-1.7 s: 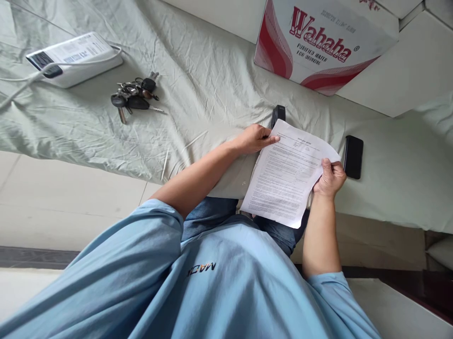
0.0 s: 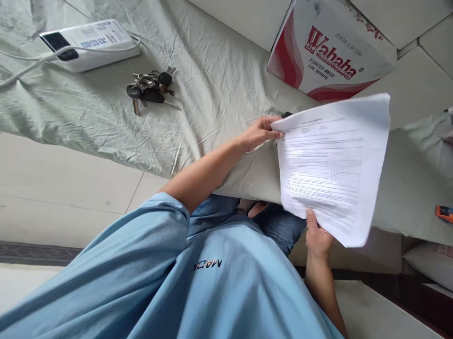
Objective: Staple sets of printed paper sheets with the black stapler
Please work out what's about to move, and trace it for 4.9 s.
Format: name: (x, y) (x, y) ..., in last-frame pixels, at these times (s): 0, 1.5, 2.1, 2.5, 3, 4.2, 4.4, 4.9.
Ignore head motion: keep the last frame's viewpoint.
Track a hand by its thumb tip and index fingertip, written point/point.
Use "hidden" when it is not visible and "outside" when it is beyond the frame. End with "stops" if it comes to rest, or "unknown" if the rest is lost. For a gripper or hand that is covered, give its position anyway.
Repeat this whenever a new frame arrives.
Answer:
stack of printed paper sheets: (331, 165) (307, 160) (299, 176) (296, 179) (292, 181) (293, 188) (292, 188) (287, 187)
left hand: (290, 136)/(284, 133) (277, 152)/(267, 150) (275, 159)/(265, 156) (280, 151)/(263, 152) (277, 154)/(262, 151) (279, 149)/(270, 147) stops
right hand: (305, 211)/(307, 207) (311, 200)/(310, 197) (344, 202)/(332, 210) (334, 202)/(329, 213) (337, 197)/(333, 201) (332, 162)/(331, 176) (331, 165)/(329, 177) (324, 168)/(323, 180)

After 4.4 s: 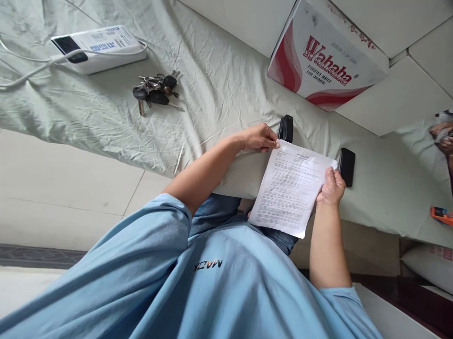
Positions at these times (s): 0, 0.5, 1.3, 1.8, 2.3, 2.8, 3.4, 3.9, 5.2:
left hand: (282, 152)/(271, 150) (281, 152)/(270, 148) (277, 147)/(278, 145) (279, 146)/(280, 145) (283, 147)/(282, 144) (285, 149)/(285, 138) (287, 148)/(283, 146) (284, 148)/(283, 145) (281, 145)/(276, 145)

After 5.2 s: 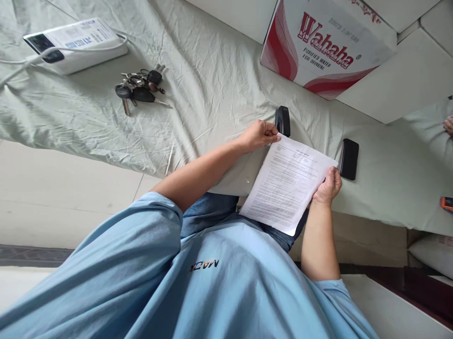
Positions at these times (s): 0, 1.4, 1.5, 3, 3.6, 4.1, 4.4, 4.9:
stack of printed paper sheets: (287, 184) (289, 187) (288, 186) (283, 184) (282, 180) stops
black stapler: (283, 121) (283, 121) (283, 121) (286, 123) (291, 131) stops
left hand: (278, 139)/(272, 140) (267, 139)/(267, 140) (268, 138)/(267, 140) (259, 136)/(282, 131) (268, 138)/(261, 150) (272, 145)/(246, 145) (267, 140)/(253, 147) (271, 144)/(254, 151)
right hand: (333, 166)/(326, 175) (315, 153)/(318, 160) (314, 152)/(318, 159) (318, 155)/(314, 162) (325, 159)/(318, 163) (313, 160)/(314, 157) (319, 160)/(318, 159) (320, 161)/(318, 165)

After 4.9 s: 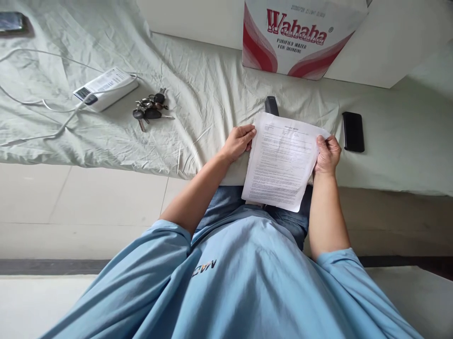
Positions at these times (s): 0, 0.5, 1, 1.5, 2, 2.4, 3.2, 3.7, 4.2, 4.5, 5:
right hand: (318, 137)/(319, 143) (318, 138)/(318, 144) (317, 138)/(318, 142) (318, 137)/(319, 142) (320, 138)/(322, 139) (319, 138)/(321, 139) (322, 138)/(323, 139) (323, 138)/(325, 139) (323, 136)/(324, 141) (323, 134)/(321, 142) (303, 145)/(311, 151)

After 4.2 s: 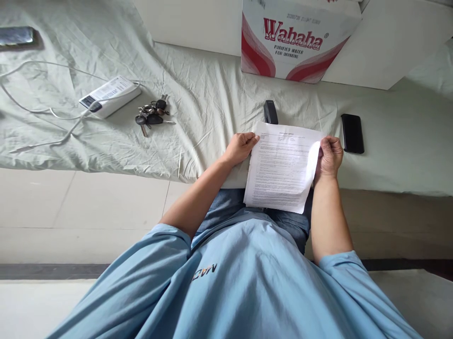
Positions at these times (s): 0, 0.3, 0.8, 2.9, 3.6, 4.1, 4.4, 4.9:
stack of printed paper sheets: (282, 168) (280, 168) (277, 167) (301, 129) (301, 163) (294, 164) (293, 162) (294, 159)
right hand: (322, 138)/(324, 142) (322, 136)/(320, 144) (302, 147)/(310, 153) (315, 162)/(323, 154) (333, 157)/(343, 143) (304, 133)/(309, 139) (307, 128)/(312, 136) (311, 123)/(312, 132)

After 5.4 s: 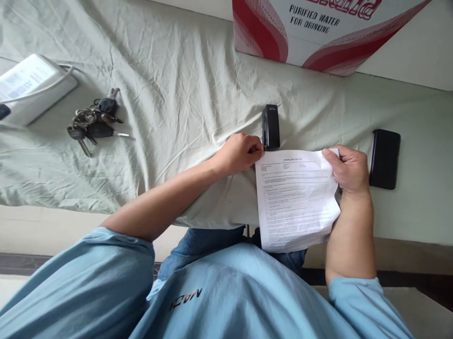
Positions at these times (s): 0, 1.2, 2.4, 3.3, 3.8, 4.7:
stack of printed paper sheets: (297, 199) (298, 196) (299, 196) (300, 195) (304, 210) (288, 170)
left hand: (259, 154)/(259, 158) (261, 147)/(279, 133) (258, 146)/(280, 135) (257, 145)/(280, 139) (264, 119)/(265, 139) (261, 116)/(245, 136)
right hand: (321, 149)/(324, 161) (323, 147)/(325, 156) (323, 145)/(329, 157) (326, 149)/(328, 153) (347, 166)/(352, 164) (343, 143)/(348, 145)

